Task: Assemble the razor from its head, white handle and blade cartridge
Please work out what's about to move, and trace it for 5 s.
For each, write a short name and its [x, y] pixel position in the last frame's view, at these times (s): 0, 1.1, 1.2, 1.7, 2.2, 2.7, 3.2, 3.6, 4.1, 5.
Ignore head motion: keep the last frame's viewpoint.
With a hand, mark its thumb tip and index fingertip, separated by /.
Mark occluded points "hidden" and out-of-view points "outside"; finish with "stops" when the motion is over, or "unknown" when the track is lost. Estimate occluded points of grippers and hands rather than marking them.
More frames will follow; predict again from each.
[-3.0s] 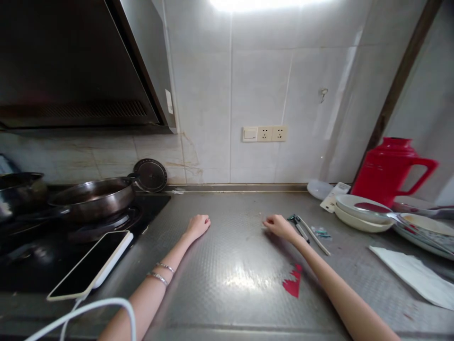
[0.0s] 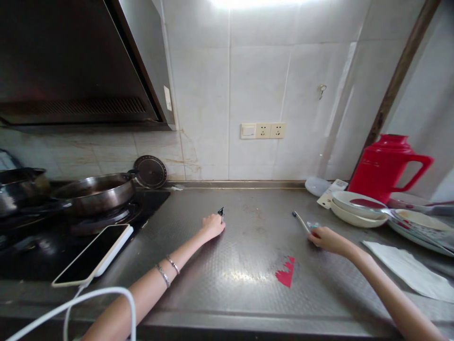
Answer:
white toothbrush: [305, 226] [233, 222] stops
teal blade cartridge in clear case: [314, 225] [314, 225] [314, 225] [314, 225] [314, 225] [317, 227] [315, 224] [277, 215] [252, 218] [241, 216]
left hand: [222, 223]/[219, 224] [226, 219]/[223, 220] [226, 220]/[223, 220] [228, 216]/[223, 221] [221, 206]/[219, 217] [242, 216]/[235, 224] [252, 226]/[242, 232] [266, 229]/[260, 210] [251, 228]/[249, 214] [244, 223]/[240, 214]
right hand: [310, 235]/[316, 243] [236, 231]/[239, 235] [236, 232]/[239, 235] [235, 229]/[239, 236] [308, 222]/[295, 208] [327, 234]/[311, 216] [327, 230]/[307, 213] [287, 222]/[273, 203] [261, 226]/[249, 207] [263, 224]/[253, 204]

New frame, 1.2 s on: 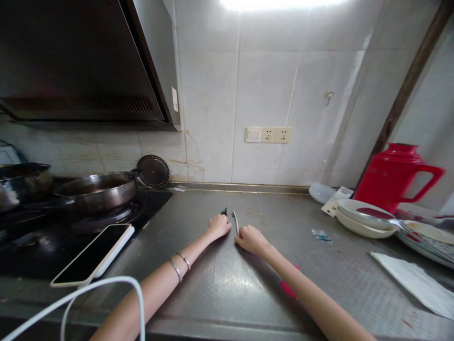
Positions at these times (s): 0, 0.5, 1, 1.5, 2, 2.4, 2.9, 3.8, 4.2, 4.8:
teal blade cartridge in clear case: [322, 235] [322, 235] [322, 235] [322, 235] [320, 232] [281, 221] [256, 223] [244, 220] stops
left hand: [228, 223]/[225, 223] [230, 220]/[225, 225] [224, 209]/[222, 220] [246, 220]/[238, 229] [257, 231]/[246, 237] [271, 235]/[265, 215] [255, 233]/[253, 218] [246, 228]/[242, 218] [228, 206]/[225, 212] [216, 212]/[212, 219]
right hand: [239, 236]/[241, 240] [238, 234]/[242, 240] [313, 230]/[299, 214] [333, 243]/[315, 223] [333, 239]/[312, 220] [292, 228]/[277, 208] [265, 231]/[253, 211] [267, 230]/[257, 209] [266, 212]/[270, 217] [271, 217]/[274, 223]

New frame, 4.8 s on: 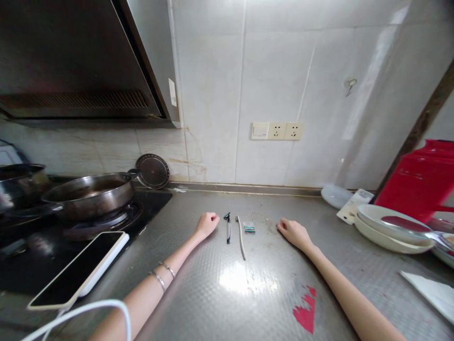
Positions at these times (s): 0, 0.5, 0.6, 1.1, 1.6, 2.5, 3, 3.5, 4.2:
black and silver razor handle: [228, 230] [228, 230] [228, 230] [228, 230] [228, 230] [218, 214] stops
dark razor head: [227, 215] [227, 215] [227, 215] [227, 215] [227, 215] [226, 207] [224, 204] [226, 207] [225, 209]
left hand: [218, 218]/[214, 225] [220, 223]/[218, 231] [220, 224]/[218, 231] [221, 224]/[219, 230] [233, 223]/[223, 227] [223, 209]/[225, 213] [222, 203]/[221, 214] [224, 206]/[227, 215] [223, 207]/[223, 216]

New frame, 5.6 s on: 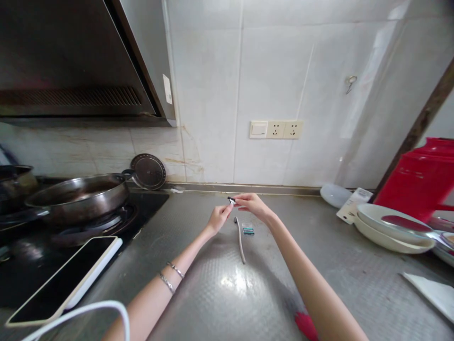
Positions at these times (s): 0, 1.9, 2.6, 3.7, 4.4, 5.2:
black and silver razor handle: [228, 207] [226, 201] [227, 201] [238, 203] stops
white toothbrush: [240, 241] [240, 241] [239, 239] [265, 195] [265, 195] [259, 198]
dark razor head: [231, 199] [229, 215] [229, 215] hidden hidden hidden
left hand: [232, 204]/[228, 217] [227, 197]/[227, 210] [229, 198]/[228, 210] [244, 206]/[246, 203] [248, 208]/[249, 210] [246, 207]/[247, 210]
right hand: [235, 201]/[231, 200] [234, 210]/[231, 206] [239, 240]/[243, 248] [274, 195]/[273, 205] [272, 197]/[272, 205] [267, 197]/[265, 201]

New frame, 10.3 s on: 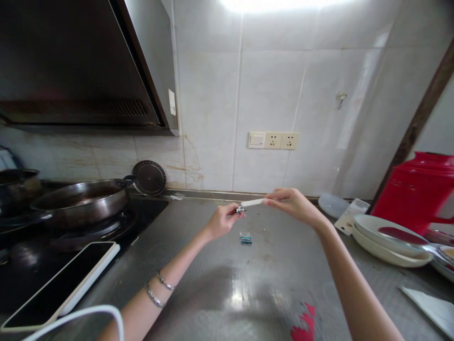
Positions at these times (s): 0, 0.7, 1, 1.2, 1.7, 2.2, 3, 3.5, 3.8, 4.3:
white toothbrush: [259, 202] [258, 202] [261, 202] [258, 205] [263, 203] [266, 203] [257, 206] [264, 195] [265, 183] [250, 211]
left hand: [242, 215]/[244, 216] [242, 215]/[242, 215] [243, 215]/[243, 217] [244, 216]/[244, 217] [245, 217]/[244, 218] [245, 216]/[243, 217] [246, 219]/[246, 220] [248, 221]/[247, 218] [241, 211]/[241, 211] [233, 205]/[236, 211]
right hand: [264, 201]/[261, 204] [262, 203]/[261, 207] [265, 203]/[264, 208] [265, 206]/[263, 209] [267, 205]/[265, 209] [272, 204]/[271, 207] [265, 204]/[260, 206] [270, 199]/[265, 201] [268, 189]/[261, 179] [249, 217]/[247, 202]

